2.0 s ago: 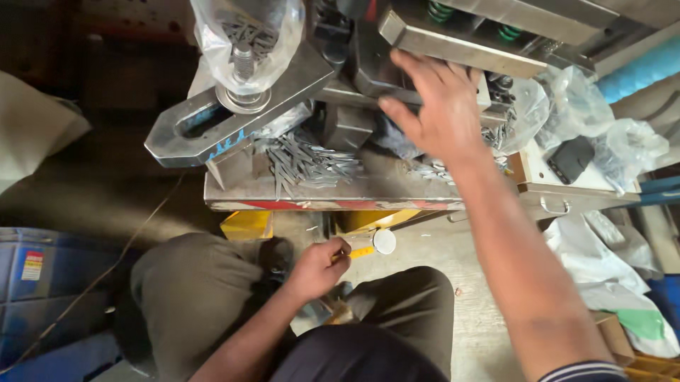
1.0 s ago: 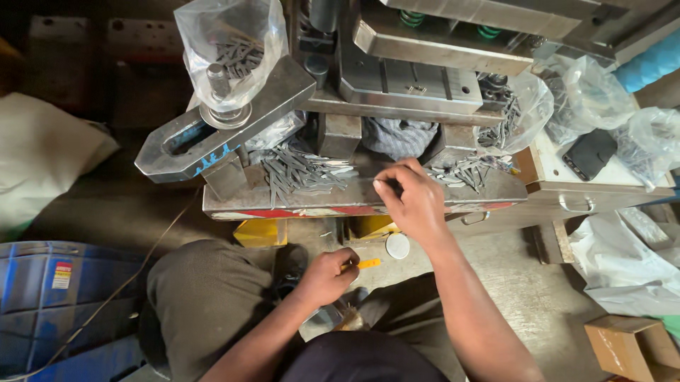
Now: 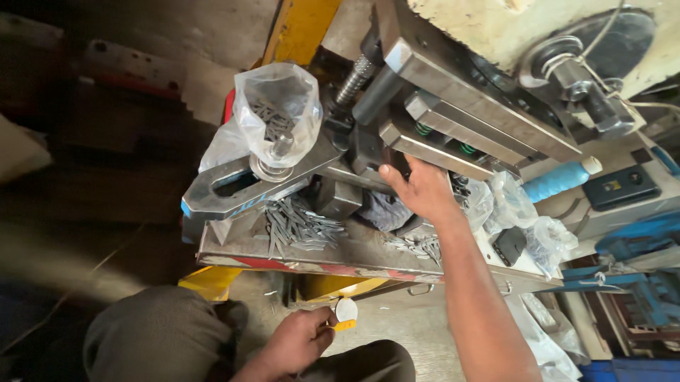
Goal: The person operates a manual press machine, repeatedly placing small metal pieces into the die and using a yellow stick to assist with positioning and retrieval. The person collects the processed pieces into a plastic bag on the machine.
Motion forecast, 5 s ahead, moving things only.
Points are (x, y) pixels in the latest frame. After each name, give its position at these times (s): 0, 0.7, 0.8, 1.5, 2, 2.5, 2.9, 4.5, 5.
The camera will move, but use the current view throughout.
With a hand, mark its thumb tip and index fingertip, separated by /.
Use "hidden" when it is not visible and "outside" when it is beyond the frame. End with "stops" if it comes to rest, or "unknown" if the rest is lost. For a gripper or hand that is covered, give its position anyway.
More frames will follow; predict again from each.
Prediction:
yellow stick tool: (343, 326) (345, 327) (345, 327) (347, 329) (325, 319) (307, 351) (284, 347) hidden (360, 253)
left hand: (332, 334)/(330, 326) (333, 336)/(334, 327) (334, 337)/(334, 327) (337, 339)/(336, 330) (313, 325)/(312, 317) (302, 353)/(306, 343) (298, 337)/(299, 326) (324, 338)/(317, 332) (330, 266)/(331, 267)
right hand: (384, 170)/(396, 143) (389, 168)/(399, 144) (391, 170)/(399, 146) (372, 183)/(404, 134) (361, 200)/(391, 160) (297, 379)/(293, 355) outside/(275, 367) outside/(318, 374) (295, 373)/(295, 353)

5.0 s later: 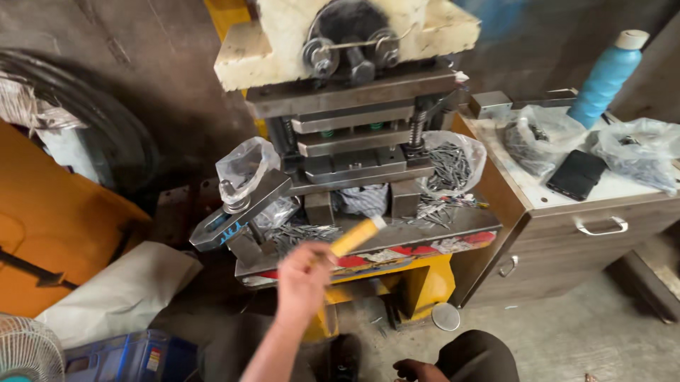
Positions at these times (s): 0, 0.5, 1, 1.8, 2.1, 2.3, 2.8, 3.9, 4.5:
yellow stick tool: (353, 239) (301, 171) (303, 168) (284, 179) (297, 177) (306, 177) (310, 173) stops
left hand: (331, 258)/(331, 257) (300, 175)/(298, 175) (304, 171)/(304, 170) (286, 195)/(285, 195) (300, 191)/(299, 189) (309, 190)/(308, 191) (311, 184)/(311, 183) (310, 177)/(311, 177) (313, 185)/(312, 183)
right hand: (390, 377)/(390, 360) (399, 359)/(397, 348) (374, 239)/(371, 218) (339, 183)/(336, 159) (328, 170)/(329, 166) (274, 146)/(263, 139) (349, 189)/(344, 157) (334, 186)/(359, 165) (340, 180)/(346, 146)

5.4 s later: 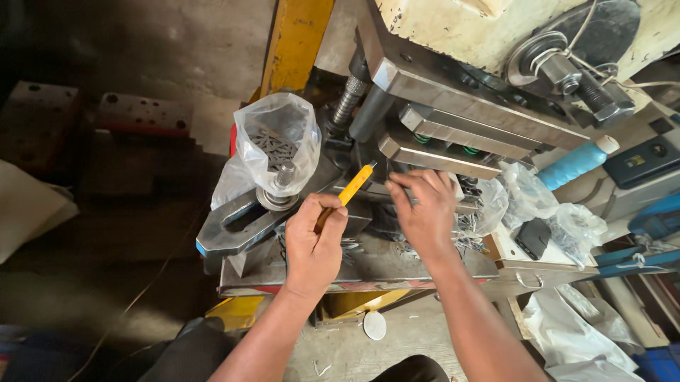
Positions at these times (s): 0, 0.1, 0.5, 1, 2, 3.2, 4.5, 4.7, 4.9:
left hand: (341, 210)/(340, 211) (340, 209)/(339, 210) (346, 207)/(345, 208) (345, 206)/(344, 205) (348, 201)/(347, 199) (347, 202)/(346, 201) (333, 204)/(329, 201) stops
right hand: (389, 185)/(394, 177) (387, 187)/(389, 174) (375, 205)/(385, 166) (386, 197)/(405, 152) (388, 193)/(399, 156) (383, 192)/(397, 146) (380, 198)/(395, 167) (387, 242)/(393, 230) (372, 274)/(375, 260)

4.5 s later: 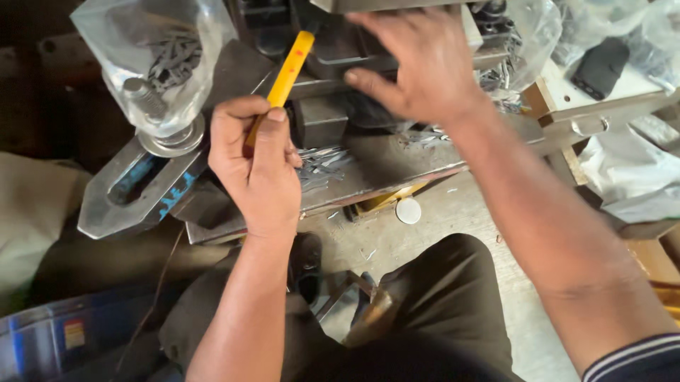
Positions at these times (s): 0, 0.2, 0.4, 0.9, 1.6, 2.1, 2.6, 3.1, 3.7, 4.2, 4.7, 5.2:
yellow stick tool: (285, 80) (286, 80) (287, 79) (287, 80) (292, 79) (293, 76) (291, 73) (291, 71) (289, 71) (303, 78) (293, 74) (301, 66)
small thin metal strip: hidden hidden hidden (373, 187) (397, 75) hidden hidden hidden hidden hidden hidden hidden
left hand: (277, 111)/(269, 108) (278, 111)/(270, 110) (279, 112)/(272, 110) (282, 111)/(275, 108) (291, 108)/(287, 107) (298, 103)/(296, 104) (297, 103)/(295, 100) (298, 100)/(296, 99) (295, 101)/(293, 99) (300, 111)/(297, 113) (294, 106)/(290, 108) (302, 103)/(301, 105)
right hand: (352, 78)/(360, 21) (377, 137)/(379, 120) (372, 177)/(371, 161) (390, 188)/(392, 177) (413, 93)/(407, 78) (361, 50)/outside (361, 49)/outside (360, 53)/(378, 0) (364, 69)/outside (351, 80)/outside (364, 78)/outside (365, 82)/outside

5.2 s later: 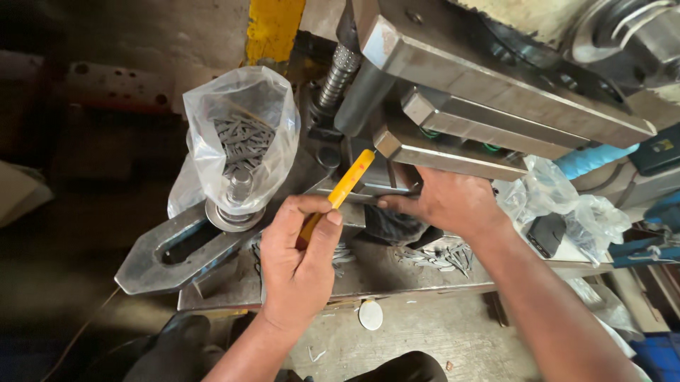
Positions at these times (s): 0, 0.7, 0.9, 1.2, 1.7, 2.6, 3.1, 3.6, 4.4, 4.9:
yellow stick tool: (342, 189) (381, 205) (409, 186) (413, 176) (391, 198) (330, 253) (389, 180) (390, 169) (367, 253) (346, 251)
left hand: (334, 217)/(332, 218) (359, 227)/(358, 226) (393, 201)/(391, 198) (403, 185)/(403, 185) (370, 226)/(368, 224) (308, 287)/(306, 281) (366, 193)/(366, 190) (376, 172)/(375, 170) (344, 271)/(342, 271) (324, 273)/(323, 274)
right hand: (380, 207)/(401, 137) (434, 225)/(469, 194) (421, 218)/(467, 173) (419, 211)/(458, 176) (429, 213)/(458, 177) (525, 255)/(539, 248) (462, 268)/(466, 259) (459, 273)/(466, 262) (460, 271)/(480, 241) (423, 209)/(448, 171)

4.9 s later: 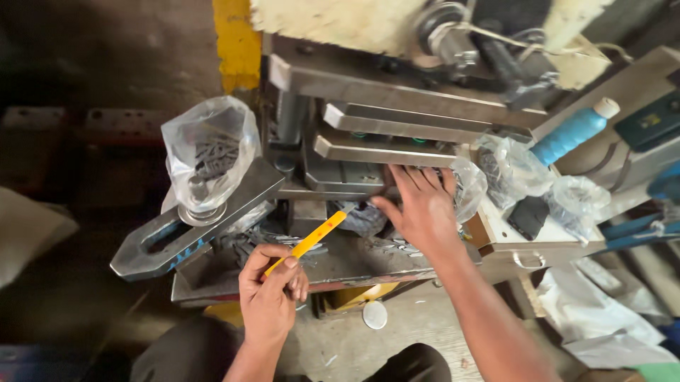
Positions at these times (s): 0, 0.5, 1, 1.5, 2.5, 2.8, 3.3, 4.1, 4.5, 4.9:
yellow stick tool: (309, 241) (306, 244) (299, 243) (289, 246) (287, 248) (280, 250) (288, 252) (285, 252) (291, 252) (296, 248)
small thin metal strip: hidden hidden hidden hidden hidden hidden hidden (363, 264) (378, 249) hidden
left hand: (291, 261)/(290, 262) (288, 265)/(287, 262) (282, 265)/(280, 262) (272, 266)/(273, 266) (272, 266)/(270, 265) (259, 275)/(256, 270) (264, 276)/(261, 270) (263, 274)/(261, 269) (271, 272)/(271, 270) (277, 271)/(277, 269)
right hand: (375, 200)/(392, 164) (407, 184)/(409, 177) (379, 202)/(403, 171) (376, 181)/(398, 152) (372, 171)/(390, 144) (374, 181)/(391, 151) (376, 269)/(378, 253) (372, 281)/(377, 278) (392, 259)/(387, 250) (362, 186)/(385, 150)

